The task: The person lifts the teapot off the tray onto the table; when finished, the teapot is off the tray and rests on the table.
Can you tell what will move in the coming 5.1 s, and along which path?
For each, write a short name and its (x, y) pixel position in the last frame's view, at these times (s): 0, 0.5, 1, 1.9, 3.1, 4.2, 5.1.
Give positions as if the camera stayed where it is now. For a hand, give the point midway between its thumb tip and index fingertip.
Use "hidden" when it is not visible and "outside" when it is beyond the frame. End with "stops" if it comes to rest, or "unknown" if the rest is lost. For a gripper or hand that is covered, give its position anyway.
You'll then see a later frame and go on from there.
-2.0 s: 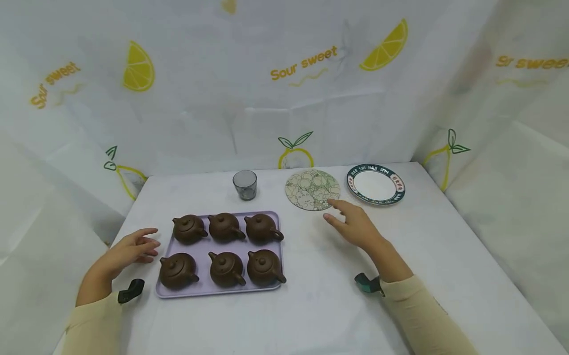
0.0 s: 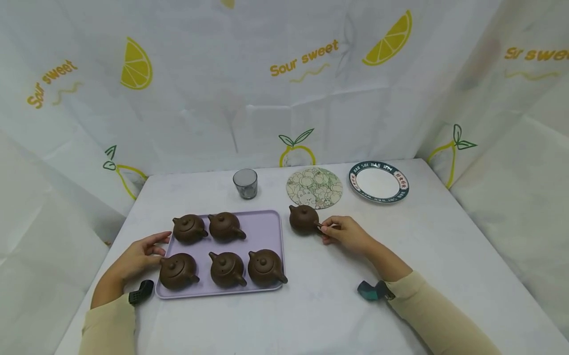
brown clay teapot: (265, 267) (265, 267) (265, 268) (304, 222) (341, 214) stops
brown clay teapot: (227, 269) (227, 269) (227, 269) (227, 269) (227, 269) (227, 269) (270, 233)
right hand: (329, 230) (304, 253) (287, 280) (333, 233) (365, 223) (248, 281) (295, 245)

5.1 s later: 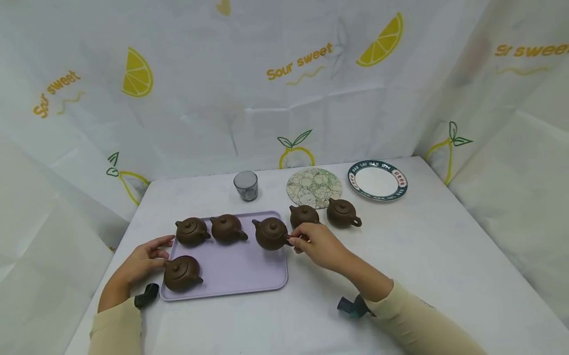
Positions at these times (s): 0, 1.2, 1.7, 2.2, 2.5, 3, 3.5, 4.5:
brown clay teapot: (271, 234) (377, 203) (377, 209) stops
brown clay teapot: (226, 229) (226, 229) (226, 229) (226, 229) (226, 229) (226, 229) (226, 229) (244, 230)
right hand: (296, 244) (402, 215) (402, 219) (403, 220) (397, 210) (306, 214) (250, 237) (267, 242)

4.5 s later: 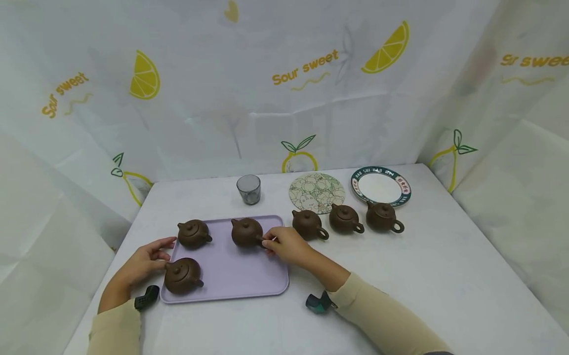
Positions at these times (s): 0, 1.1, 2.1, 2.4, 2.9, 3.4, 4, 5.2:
brown clay teapot: (246, 233) (307, 261) (310, 266) stops
brown clay teapot: (182, 275) (182, 275) (182, 275) (182, 275) (182, 275) (181, 276) (195, 267) (297, 244)
right hand: (269, 246) (335, 277) (326, 267) (280, 285) (213, 288) (200, 289) (216, 282) (328, 259)

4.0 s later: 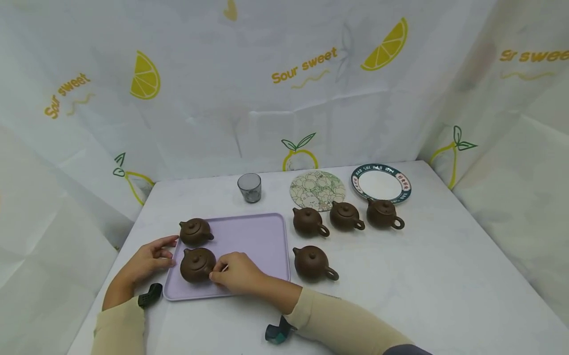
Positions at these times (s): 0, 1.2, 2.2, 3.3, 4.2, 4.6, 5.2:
brown clay teapot: (197, 265) (298, 242) (350, 254) (353, 257) stops
right hand: (219, 280) (329, 256) (379, 268) (360, 252) (218, 237) (211, 234) (217, 239)

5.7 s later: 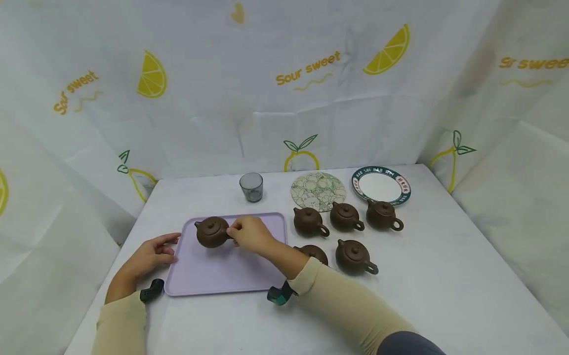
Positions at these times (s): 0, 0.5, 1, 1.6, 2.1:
brown clay teapot: (212, 232) (256, 225) (310, 219) (368, 229) (392, 246)
right hand: (234, 235) (281, 229) (339, 226) (399, 240) (422, 257)

